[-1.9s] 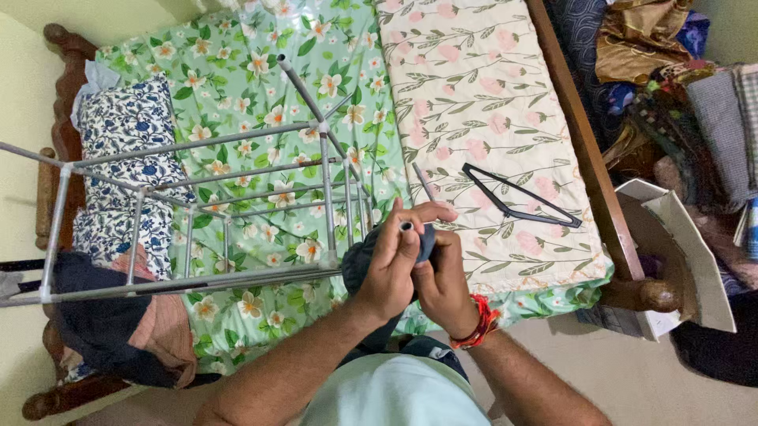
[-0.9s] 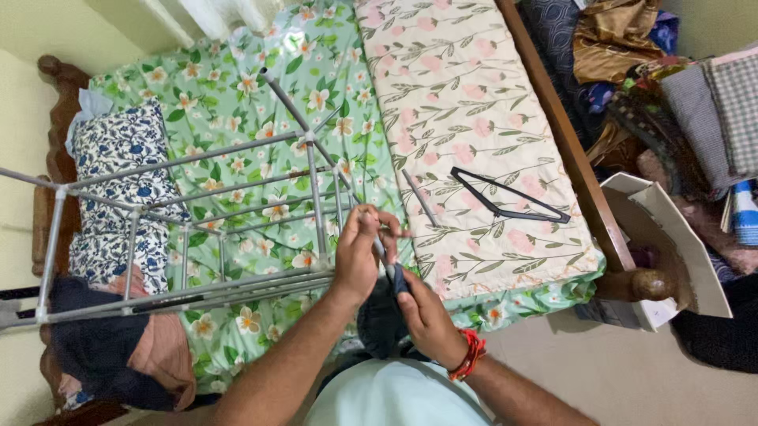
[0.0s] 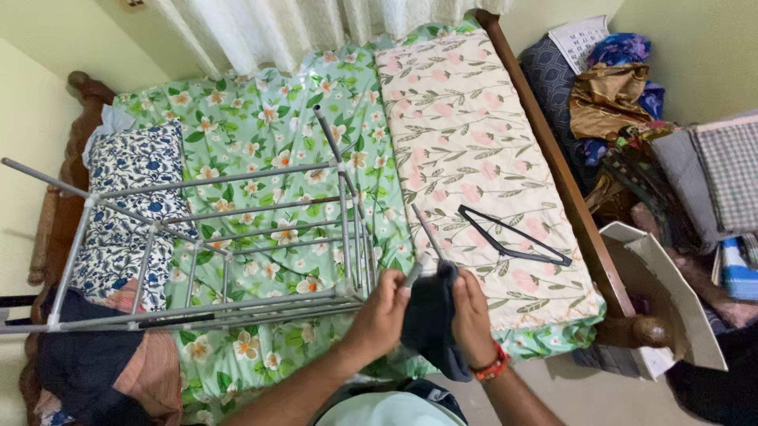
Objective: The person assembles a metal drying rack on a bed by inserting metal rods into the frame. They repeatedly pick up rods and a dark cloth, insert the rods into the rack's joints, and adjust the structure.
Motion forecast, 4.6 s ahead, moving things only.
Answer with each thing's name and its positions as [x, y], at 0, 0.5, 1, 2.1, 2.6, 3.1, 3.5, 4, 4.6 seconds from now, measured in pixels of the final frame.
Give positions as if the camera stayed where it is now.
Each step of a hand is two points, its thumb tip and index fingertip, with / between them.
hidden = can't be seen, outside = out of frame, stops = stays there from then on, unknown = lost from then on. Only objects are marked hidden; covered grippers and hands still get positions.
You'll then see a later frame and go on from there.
dark cloth: [431, 317] [410, 275] [427, 300] [434, 326] [428, 325] [416, 344] [432, 332] [436, 345] [451, 323]
gray metal rod with white tip: [412, 277] [426, 307] [417, 302] [426, 315] [400, 276] [397, 270] [384, 262] [422, 285] [433, 250]
left hand: [407, 288]/[404, 278] [419, 300]/[428, 312] [416, 277]/[414, 261] [436, 297]/[439, 259] [405, 257]/[397, 227] [400, 254]/[391, 220] [386, 240]/[388, 225] [435, 289]/[437, 284] [435, 245]/[425, 235]
right hand: [459, 280]/[447, 273] [459, 242]/[441, 256] [425, 273]/[421, 276] [442, 272]/[423, 279] [415, 318]/[420, 328] [411, 313]/[418, 320] [433, 318]/[427, 324] [441, 312]/[440, 321] [478, 329]/[473, 338]

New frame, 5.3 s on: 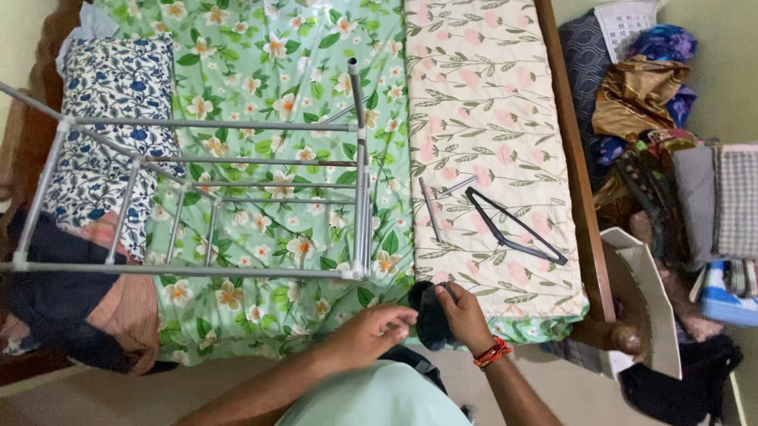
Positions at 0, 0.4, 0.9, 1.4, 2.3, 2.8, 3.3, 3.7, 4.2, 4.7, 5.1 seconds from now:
dark cloth: [430, 315] [401, 300] [398, 310] [401, 308] [410, 307] [408, 309] [408, 306] [409, 306] [409, 296] [413, 281] [429, 263]
gray metal rod with white tip: [456, 186] [456, 186] [456, 186] [456, 186] [456, 186] [456, 186] [458, 185] [469, 207] [489, 241] [499, 240] [499, 240]
gray metal rod: [430, 209] [430, 209] [430, 209] [423, 199] [471, 152] stops
black clothes hanger: [512, 228] [512, 228] [512, 228] [512, 228] [525, 203] [532, 162] [490, 73] stops
left hand: [403, 335]/[412, 313] [419, 334]/[421, 317] [391, 337]/[395, 332] [402, 342]/[404, 336] [409, 337]/[412, 330] [407, 337]/[412, 330] [407, 335]/[410, 329] [409, 335]/[412, 331] [407, 324]/[412, 319] [426, 295]/[420, 289] [431, 319]/[433, 302]
right hand: [438, 289]/[436, 300] [422, 303]/[420, 302] [453, 233]/[454, 231] [434, 226]/[437, 224] [520, 204]/[527, 200] [535, 192]/[536, 194] [472, 170]/[469, 168] [483, 211]/[484, 213] [494, 247]/[496, 240] [436, 283]/[428, 269] [442, 241]/[436, 232]

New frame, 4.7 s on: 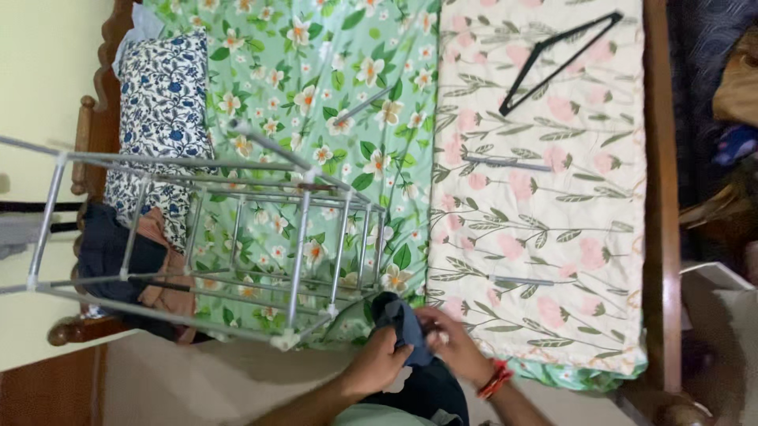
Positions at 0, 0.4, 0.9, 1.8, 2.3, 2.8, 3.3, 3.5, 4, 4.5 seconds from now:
dark cloth: [403, 325] [417, 314] [365, 219] [367, 223] [365, 233] [366, 227] [364, 230] [372, 223] [398, 264] [402, 313]
gray metal rod with white tip: [270, 147] [270, 147] [324, 133] [330, 123] [324, 122] [322, 128] [281, 109] [286, 177] [371, 293] [392, 326]
left hand: [414, 347]/[410, 336] [372, 424]/[382, 398] [337, 151]/[333, 131] [358, 110]/[360, 134] [342, 97]/[347, 129] [349, 111]/[348, 140] [298, 108]/[315, 120] [300, 166]/[318, 171] [384, 299]/[383, 297] [389, 329]/[384, 320]
right hand: [429, 332]/[424, 311] [434, 290]/[431, 277] [341, 175]/[349, 150] [342, 166]/[349, 160] [336, 169]/[352, 160] [342, 174]/[347, 158] [341, 172]/[349, 160] [377, 171]/[379, 166] [451, 257]/[418, 251] [424, 308]/[402, 284]

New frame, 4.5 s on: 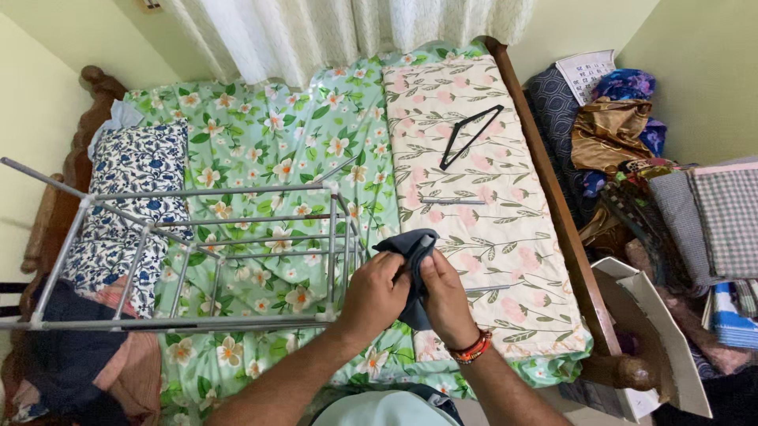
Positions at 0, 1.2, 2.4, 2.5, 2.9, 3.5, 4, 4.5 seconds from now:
dark cloth: [411, 270] [395, 319] [390, 315] [390, 321] [398, 339] [397, 320] [399, 302] [409, 341]
gray metal rod with white tip: [415, 256] [402, 301] [359, 267] [357, 273] [353, 273] [369, 268] [353, 275] [385, 327]
left hand: [407, 273]/[402, 268] [405, 266]/[403, 257] [367, 251]/[357, 254] [358, 247]/[347, 248] [344, 242]/[349, 245] [378, 272]/[372, 266] [347, 246]/[354, 246] [380, 288]/[402, 293]
right hand: [427, 258]/[407, 250] [403, 281]/[390, 278] [378, 295]/[374, 288] [380, 306]/[376, 297] [382, 322]/[376, 326] [372, 303]/[371, 287] [366, 325]/[373, 317] [415, 308]/[402, 296]

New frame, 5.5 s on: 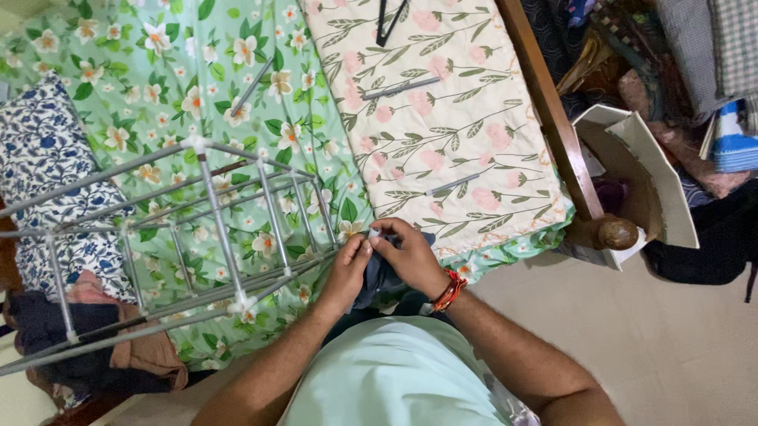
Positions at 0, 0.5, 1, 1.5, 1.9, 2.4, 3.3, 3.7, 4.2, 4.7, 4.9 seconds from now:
dark cloth: [381, 270] [395, 235] [389, 222] [382, 227] [364, 271] [313, 358] outside [24, 405] [50, 394] [44, 392] [42, 392]
gray metal rod with white tip: [372, 241] [462, 171] [463, 171] [464, 196] stops
left hand: [369, 244]/[376, 246] [384, 247]/[384, 254] [372, 248]/[372, 259] [369, 241]/[368, 252] [345, 253]/[353, 261] [269, 368]/[282, 361] outside outside stops
right hand: [376, 240]/[374, 227] [467, 162]/[467, 153] [440, 189]/[434, 184] [410, 197]/[405, 193] [369, 299]/[368, 272] [366, 338]/[350, 328] [44, 410]/[33, 401] [1, 376]/outside [28, 357]/[19, 355] [31, 359]/[14, 357] [33, 362]/[16, 358]

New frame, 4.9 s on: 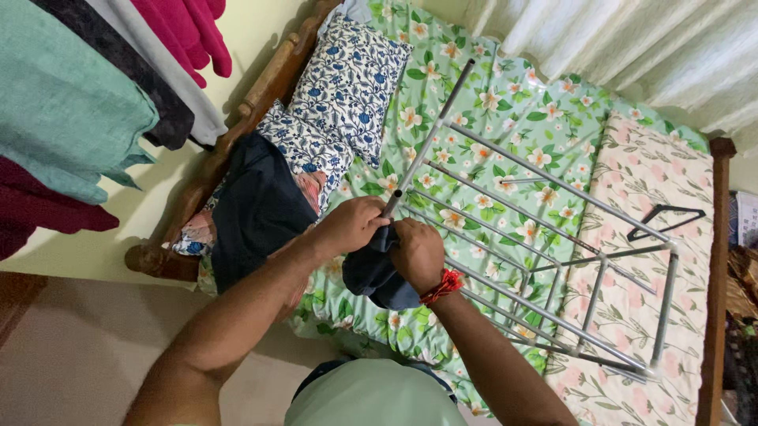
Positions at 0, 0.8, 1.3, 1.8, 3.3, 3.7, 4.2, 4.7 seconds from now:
dark cloth: [379, 272] [380, 276] [490, 313] [575, 341] [573, 370] [542, 373] [575, 372] [563, 376]
gray metal rod: [388, 208] [371, 184] [512, 313] [602, 374] [642, 338] [642, 316] [626, 325] [652, 357]
left hand: [387, 220]/[383, 215] [381, 210]/[388, 208] [479, 333]/[475, 335] [580, 378]/[573, 375] [633, 302]/[616, 302] [632, 272]/[621, 268] [620, 321]/[609, 317] [627, 363]/[621, 359]
right hand: [397, 245]/[396, 233] [402, 253]/[396, 235] [534, 323]/[518, 313] [586, 353]/[577, 338] [576, 377]/[565, 360] [560, 371]/[546, 369] [555, 373]/[563, 342] [573, 370]/[583, 342]

